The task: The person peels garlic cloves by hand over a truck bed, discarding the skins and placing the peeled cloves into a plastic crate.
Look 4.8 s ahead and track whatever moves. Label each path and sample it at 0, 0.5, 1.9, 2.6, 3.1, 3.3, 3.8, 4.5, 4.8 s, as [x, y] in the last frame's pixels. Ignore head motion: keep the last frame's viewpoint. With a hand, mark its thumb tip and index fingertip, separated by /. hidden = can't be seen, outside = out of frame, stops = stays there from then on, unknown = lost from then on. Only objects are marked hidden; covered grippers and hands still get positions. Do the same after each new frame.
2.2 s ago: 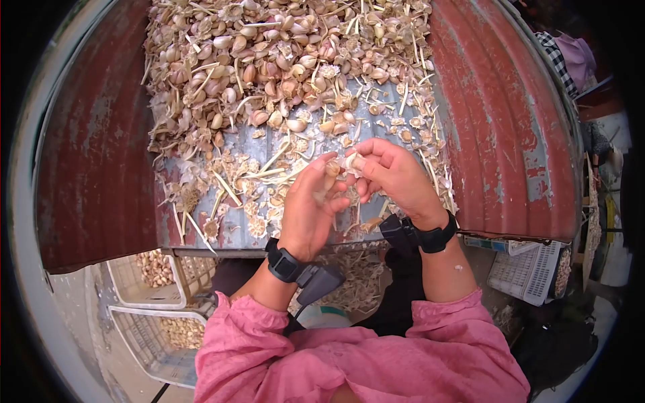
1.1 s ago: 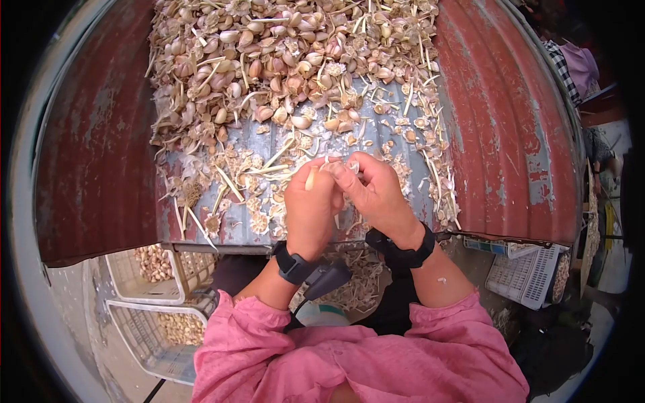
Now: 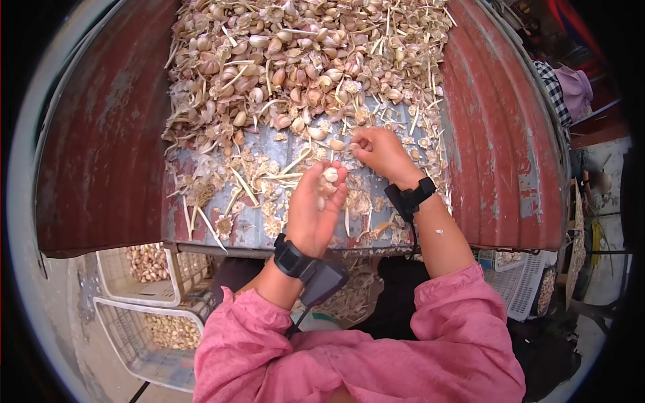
handful of garlic cloves: [326, 186] [317, 183] [335, 195] [329, 197] [345, 204] [340, 202] [345, 201] stops
pale yellow garlic clove: hidden hidden hidden [333, 152] [353, 169] [355, 164] [365, 179] hidden hidden
left hand: [317, 167]/[325, 163] [307, 161]/[316, 155] [324, 170]/[339, 167] [316, 170]/[329, 170] [336, 168]/[350, 167] [331, 169]/[348, 166] [339, 169]/[351, 169] stops
right hand: [356, 150]/[354, 143] [369, 174]/[366, 166] [384, 157]/[373, 150] [339, 163]/[333, 149] [358, 180]/[358, 168] [361, 177]/[358, 163] [370, 185]/[373, 166] outside outside

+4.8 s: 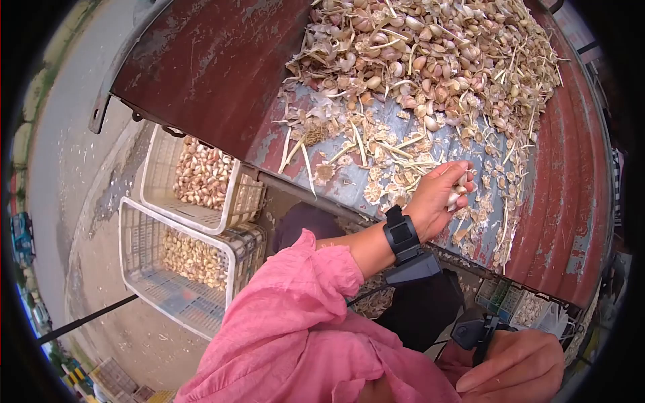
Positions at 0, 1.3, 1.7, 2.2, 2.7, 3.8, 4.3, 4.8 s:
small garlic clove: hidden hidden [484, 152] [473, 178] hidden hidden hidden hidden
garlic clove with loose skin: hidden hidden hidden hidden [475, 131] [485, 190] [497, 186] [431, 180]
left hand: [464, 165]/[469, 168] [270, 176]/[290, 165] [454, 160]/[459, 162] [472, 169]/[480, 177] [442, 154]/[448, 156] [484, 188]/[483, 181] [473, 166]/[477, 164] [448, 157]/[455, 163]
right hand: outside [499, 159]/[496, 150] [482, 154]/[480, 153] [514, 177]/[509, 171] [469, 138]/[472, 127] [495, 181]/[488, 180] [508, 185]/[497, 175] [469, 188]/[453, 156]

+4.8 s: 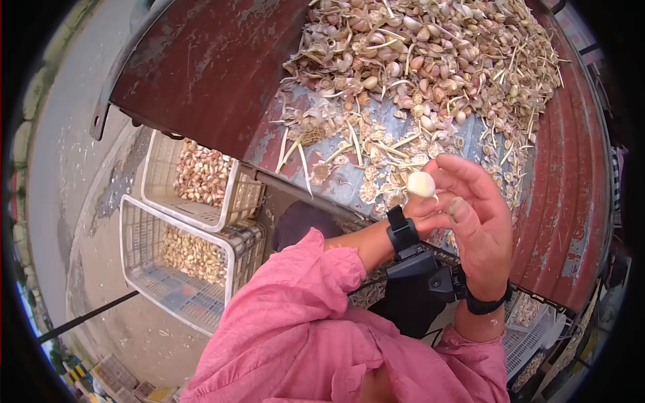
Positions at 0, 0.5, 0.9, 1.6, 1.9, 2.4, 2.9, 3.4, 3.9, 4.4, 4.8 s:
tan garlic clove: hidden hidden hidden [446, 141] [461, 170] [469, 183] [477, 181] [487, 192] hidden hidden hidden
large garlic clove: [427, 124] [427, 124] [427, 124] [427, 124] [427, 124] [427, 124] [427, 124] [427, 124] [430, 127] [490, 174] [471, 171]
handful of garlic cloves: hidden hidden hidden hidden hidden hidden hidden [457, 182] [422, 165] [439, 185] [438, 183]
left hand: [442, 158]/[450, 164] [463, 184]/[460, 171] [453, 153]/[461, 163] [531, 377]/[507, 394] [523, 370]/[486, 388] [520, 367]/[492, 391] [462, 162]/[467, 173] [465, 176]/[466, 176] [417, 143]/[427, 152] [444, 164]/[451, 168] [441, 163]/[448, 166]
right hand: [457, 194]/[444, 160] [478, 163]/[466, 180] [499, 176]/[489, 191] [448, 147]/[448, 138] [467, 164]/[459, 163] [474, 187]/[470, 172] [485, 185]/[479, 169] [492, 190]/[481, 179] [435, 132]/[438, 126] [503, 178]/[491, 162] [527, 396]/[539, 392]

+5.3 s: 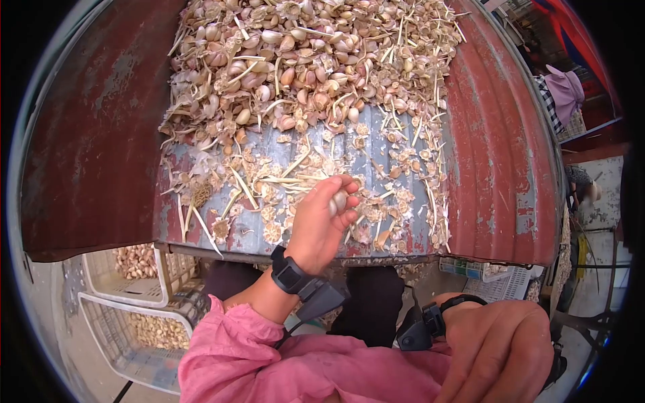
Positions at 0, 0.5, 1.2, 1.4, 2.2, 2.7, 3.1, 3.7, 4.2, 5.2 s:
large garlic clove: [343, 183] [321, 187] hidden hidden hidden hidden hidden hidden hidden hidden
handful of garlic cloves: [338, 203] [320, 193] [329, 190] [336, 196] [335, 208] [328, 198] [329, 200] [330, 201] [313, 195] [345, 213]
white garlic clove: hidden hidden [367, 131] [389, 165] [350, 200] hidden hidden hidden hidden hidden
plump garlic clove: hidden hidden hidden hidden hidden [352, 137] [389, 192] hidden hidden hidden
left hand: [335, 180]/[346, 181] [312, 171]/[322, 168] [327, 171]/[333, 168] [334, 173]/[340, 174] [334, 175]/[348, 175] [319, 171]/[328, 175] [324, 174]/[333, 176] [322, 174]/[333, 176] [299, 173]/[309, 172] [350, 178]/[363, 178]
right hand: outside [344, 132]/[343, 130] [372, 138]/[362, 125] [402, 171]/[376, 151] [363, 207]/[347, 185] [354, 138]/[354, 130] [401, 210]/[391, 180] outside [258, 169]/[250, 149] [365, 189]/[365, 173]

